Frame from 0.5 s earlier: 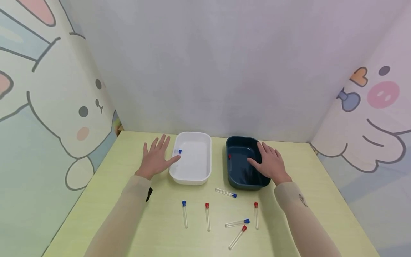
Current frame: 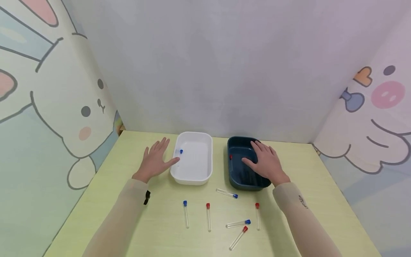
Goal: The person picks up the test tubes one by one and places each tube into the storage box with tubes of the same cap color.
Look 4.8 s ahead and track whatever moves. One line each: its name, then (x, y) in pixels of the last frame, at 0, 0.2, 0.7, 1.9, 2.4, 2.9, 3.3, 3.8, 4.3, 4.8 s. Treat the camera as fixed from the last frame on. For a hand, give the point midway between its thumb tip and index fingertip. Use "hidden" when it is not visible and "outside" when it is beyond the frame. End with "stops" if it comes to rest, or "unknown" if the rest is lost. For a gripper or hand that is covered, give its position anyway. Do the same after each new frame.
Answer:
left hand: (172, 149) (170, 150) (170, 153) (173, 156) (175, 157) stops

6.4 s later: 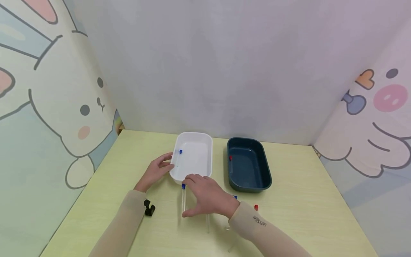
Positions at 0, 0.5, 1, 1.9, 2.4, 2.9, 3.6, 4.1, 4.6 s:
clear test tube with blue cap: (184, 198) (185, 191) (191, 176) (197, 159) (198, 153) (193, 152) (188, 151) (184, 152) (183, 156)
right hand: (182, 202) (183, 194) (189, 179) (196, 161) (197, 154) (192, 153) (187, 152) (183, 152) (182, 157)

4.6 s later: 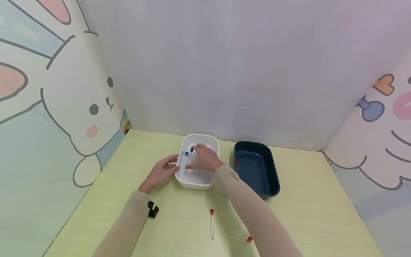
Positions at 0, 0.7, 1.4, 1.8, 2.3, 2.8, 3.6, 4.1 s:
right hand: (188, 159) (189, 160) (188, 161) (188, 161) (188, 161) (188, 159) (194, 152) (203, 153)

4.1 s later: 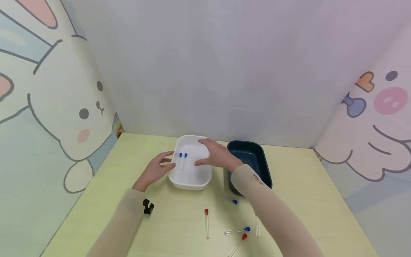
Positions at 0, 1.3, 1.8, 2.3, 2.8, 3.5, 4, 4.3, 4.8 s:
right hand: (196, 153) (220, 175) (225, 187) (229, 196) (229, 202) (232, 208) stops

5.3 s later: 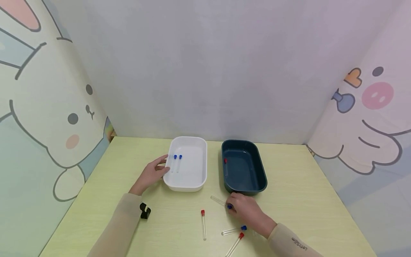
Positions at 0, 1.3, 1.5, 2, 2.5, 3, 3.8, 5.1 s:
clear test tube with blue cap: (222, 202) (221, 189) (221, 184) (219, 183) (218, 181) (219, 179) (225, 179) (223, 173)
right hand: (229, 212) (228, 197) (227, 193) (225, 190) (224, 186) (223, 182) (225, 176) (223, 173)

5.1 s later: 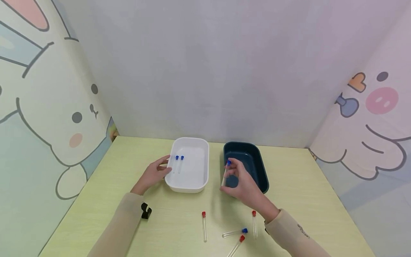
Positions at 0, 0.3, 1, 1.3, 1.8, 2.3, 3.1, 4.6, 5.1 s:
clear test tube with blue cap: (225, 174) (224, 174) (221, 165) (215, 158) (206, 151) (199, 150) (191, 156) (186, 159) (186, 163)
right hand: (225, 175) (224, 174) (220, 166) (215, 160) (205, 151) (197, 151) (189, 157) (184, 159) (184, 164)

